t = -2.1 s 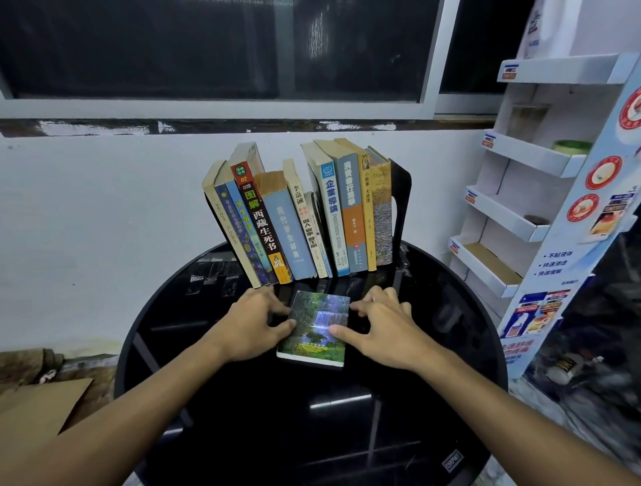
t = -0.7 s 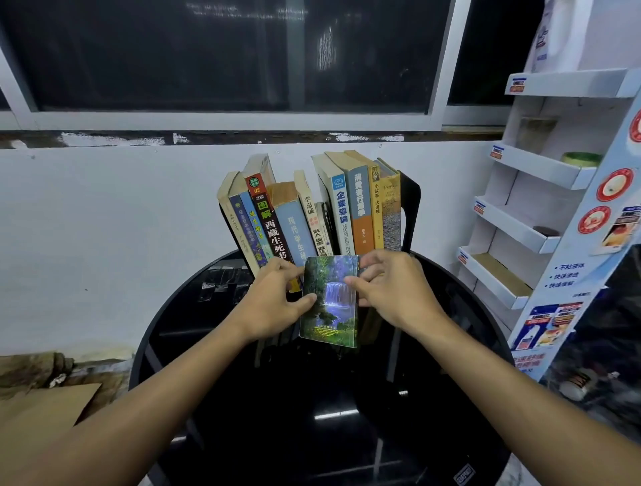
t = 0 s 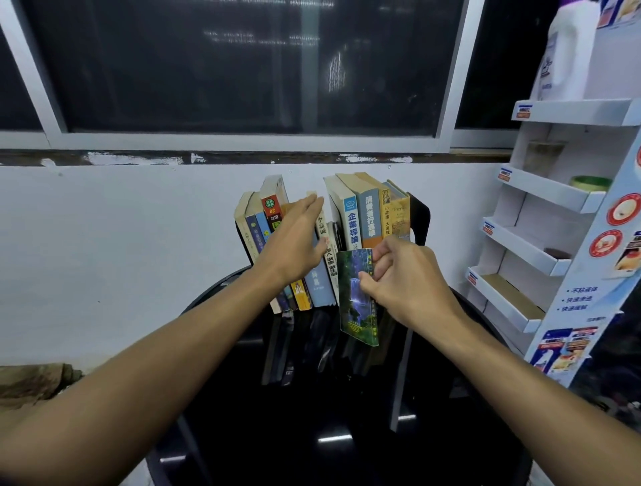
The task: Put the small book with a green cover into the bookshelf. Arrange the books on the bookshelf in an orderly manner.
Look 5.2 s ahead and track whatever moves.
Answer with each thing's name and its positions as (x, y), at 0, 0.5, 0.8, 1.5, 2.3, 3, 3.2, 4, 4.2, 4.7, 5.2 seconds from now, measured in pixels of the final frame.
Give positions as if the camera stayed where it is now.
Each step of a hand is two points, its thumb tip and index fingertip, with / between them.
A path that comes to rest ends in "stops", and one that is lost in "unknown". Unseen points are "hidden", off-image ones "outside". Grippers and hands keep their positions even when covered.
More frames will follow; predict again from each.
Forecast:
small green book with waterfall cover: (357, 297) (355, 271) (349, 256) (340, 248) (344, 269) (344, 272) stops
left hand: (327, 236)/(317, 191) (317, 238)/(318, 213) (312, 235)/(314, 214) (310, 235)/(314, 213) (312, 236)/(314, 211) (312, 234)/(317, 209) (313, 233)/(318, 207) (323, 251)/(316, 209) (306, 285)/(286, 235) (290, 287)/(241, 240) (310, 278)/(260, 237)
right hand: (360, 271)/(373, 262) (356, 246)/(367, 238) (349, 228)/(360, 220) (337, 247)/(340, 218) (344, 267)/(341, 242) (340, 261)/(340, 241) (341, 263)/(341, 245) (344, 262)/(341, 235) (327, 244)/(322, 224) (260, 217)/(245, 194) (275, 214)/(261, 190)

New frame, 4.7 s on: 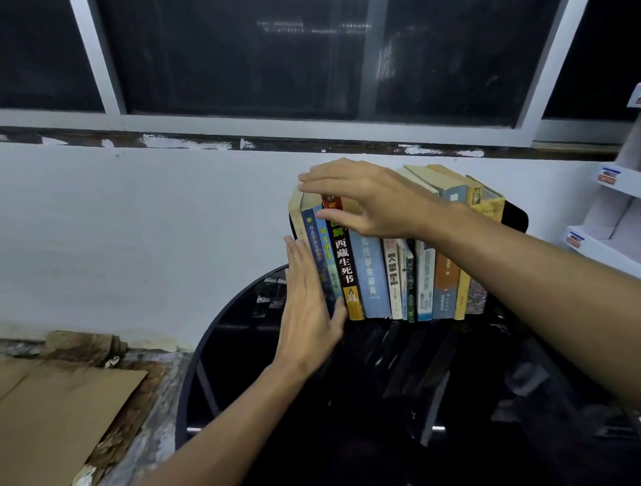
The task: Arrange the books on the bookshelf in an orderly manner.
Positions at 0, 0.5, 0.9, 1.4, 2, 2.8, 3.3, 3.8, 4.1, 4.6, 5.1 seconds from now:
left hand: (345, 295)/(295, 237) (368, 287)/(316, 235) (376, 277)/(320, 241) (373, 278)/(319, 241) (372, 280)/(319, 240) (367, 278)/(328, 240) (366, 275)/(328, 237) (367, 281)/(329, 238) (374, 285)/(341, 236) stops
right hand: (320, 211)/(304, 184) (336, 210)/(321, 180) (330, 221)/(321, 192) (333, 223)/(322, 197) (337, 220)/(323, 197) (352, 227)/(337, 169) (351, 226)/(336, 173) (368, 225)/(346, 168) (384, 234)/(351, 169) (377, 236)/(355, 170) (385, 231)/(360, 212)

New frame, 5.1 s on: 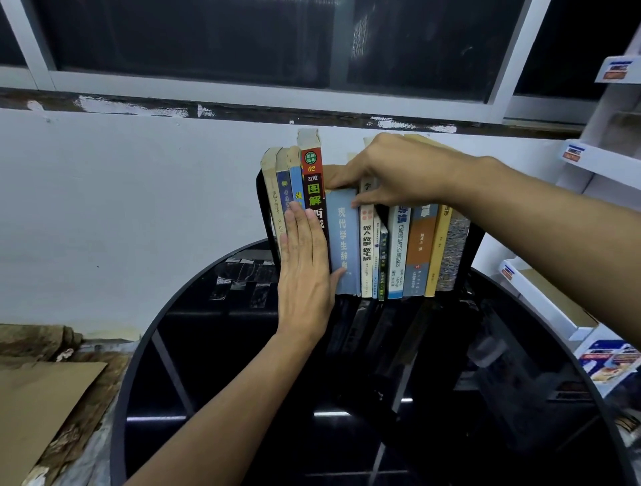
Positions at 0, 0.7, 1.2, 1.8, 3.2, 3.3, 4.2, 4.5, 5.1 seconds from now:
left hand: (343, 261)/(303, 211) (372, 265)/(327, 212) (364, 263)/(325, 213) (366, 263)/(326, 211) (380, 265)/(343, 209) (379, 265)/(343, 208) (404, 264)/(361, 203) stops
right hand: (353, 203)/(326, 182) (365, 221)/(340, 178) (369, 219)/(339, 174) (370, 209)/(347, 169) (384, 241)/(377, 214) (384, 240)/(377, 214) (407, 204)/(411, 146) (406, 201)/(406, 150) (402, 198)/(402, 152)

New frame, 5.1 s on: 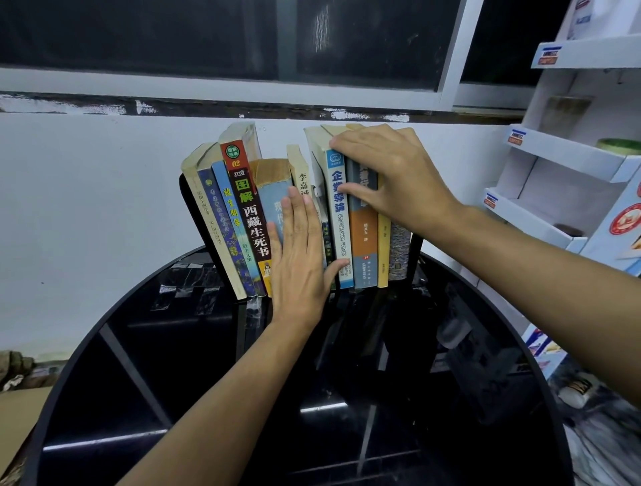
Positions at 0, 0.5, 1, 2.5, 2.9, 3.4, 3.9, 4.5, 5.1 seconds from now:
left hand: (350, 254)/(303, 196) (349, 254)/(301, 197) (365, 254)/(317, 190) (388, 255)/(343, 187) (385, 254)/(343, 188) (401, 257)/(364, 186) stops
right hand: (343, 189)/(338, 141) (340, 190)/(336, 143) (364, 186)/(347, 129) (385, 193)/(367, 126) (384, 195)/(367, 130) (400, 196)/(390, 145) (407, 178)/(396, 151) (399, 160)/(404, 162) (404, 161)/(409, 164)

